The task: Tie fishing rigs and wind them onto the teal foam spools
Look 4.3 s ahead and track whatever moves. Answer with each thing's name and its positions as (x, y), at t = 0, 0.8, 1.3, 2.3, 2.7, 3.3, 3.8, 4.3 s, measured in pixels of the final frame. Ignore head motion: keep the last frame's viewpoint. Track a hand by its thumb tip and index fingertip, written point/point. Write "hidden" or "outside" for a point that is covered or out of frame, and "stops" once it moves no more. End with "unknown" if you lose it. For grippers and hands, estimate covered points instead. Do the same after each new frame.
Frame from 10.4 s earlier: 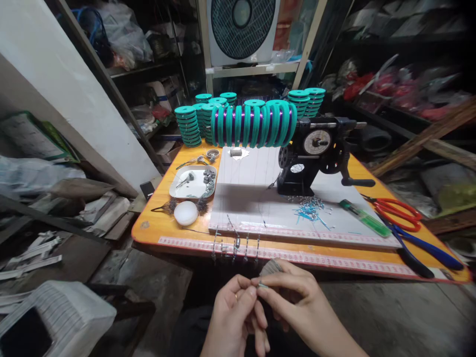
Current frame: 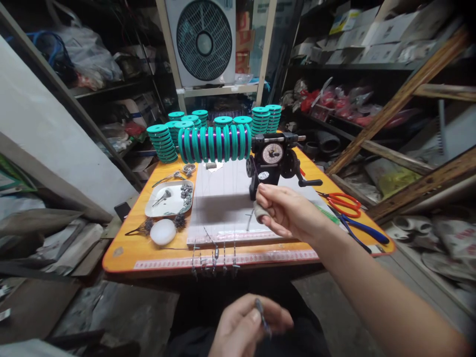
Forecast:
fishing rig with beads and sinker: (263, 317) (259, 226) (259, 292) (251, 301) (249, 301) (251, 297) (246, 286) (261, 216)
left hand: (258, 300)/(274, 298) (260, 215)/(266, 228) (261, 256)/(267, 273) (257, 279)/(260, 294) (255, 283)/(259, 298) (251, 283)/(258, 299) (243, 285)/(249, 277) (262, 205)/(266, 208)
right hand: (258, 185)/(263, 204) (259, 179)/(270, 200) (258, 177)/(270, 194) (257, 178)/(268, 198) (257, 178)/(268, 198) (259, 177)/(269, 198) (256, 186)/(258, 205) (259, 184)/(264, 207)

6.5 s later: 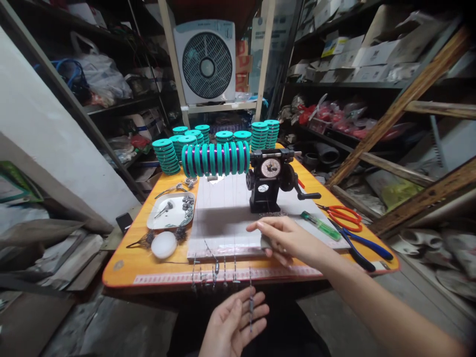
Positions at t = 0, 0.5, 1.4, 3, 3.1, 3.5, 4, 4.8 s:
fishing rig with beads and sinker: (251, 302) (247, 276) hidden hidden hidden hidden hidden hidden
row of teal foam spools with purple line: (216, 159) (214, 156) (216, 157) (216, 161) (216, 159) (203, 157) (208, 156) (215, 151)
right hand: (256, 223)/(248, 231) (237, 132)/(232, 124) (228, 139)/(238, 150) unknown

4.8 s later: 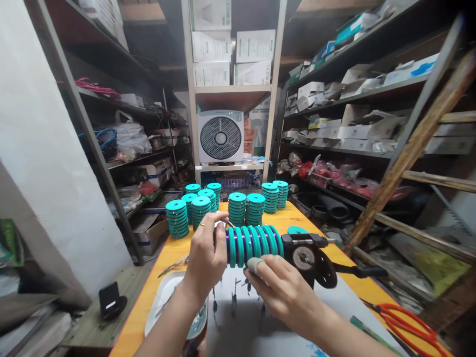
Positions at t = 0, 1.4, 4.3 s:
left hand: (222, 225)/(230, 219) (223, 236)/(232, 224) (236, 212)/(231, 216)
right hand: (256, 278)/(248, 274) (247, 288)/(245, 298) (283, 256)/(274, 227)

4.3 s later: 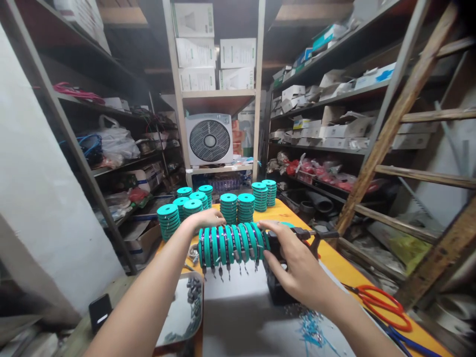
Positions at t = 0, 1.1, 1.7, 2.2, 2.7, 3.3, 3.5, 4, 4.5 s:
row of teal foam spools with purple line: (231, 244) (243, 239) (245, 235) (238, 237) (238, 238) (237, 238) (238, 239) stops
left hand: (227, 213)/(222, 217) (231, 248)/(246, 233) (230, 245)/(243, 236) (225, 245)/(238, 238) (225, 248)/(236, 240) (225, 248)/(235, 240) (228, 242)/(238, 230) (238, 235)/(243, 227) (239, 235)/(243, 230)
right hand: (269, 250)/(260, 224) (265, 236)/(258, 215) (246, 256)/(252, 246) (246, 242)/(241, 240) (250, 240)/(244, 236) (247, 238)/(239, 234) (244, 231)/(244, 226) (246, 224)/(246, 224) (247, 226)/(246, 225)

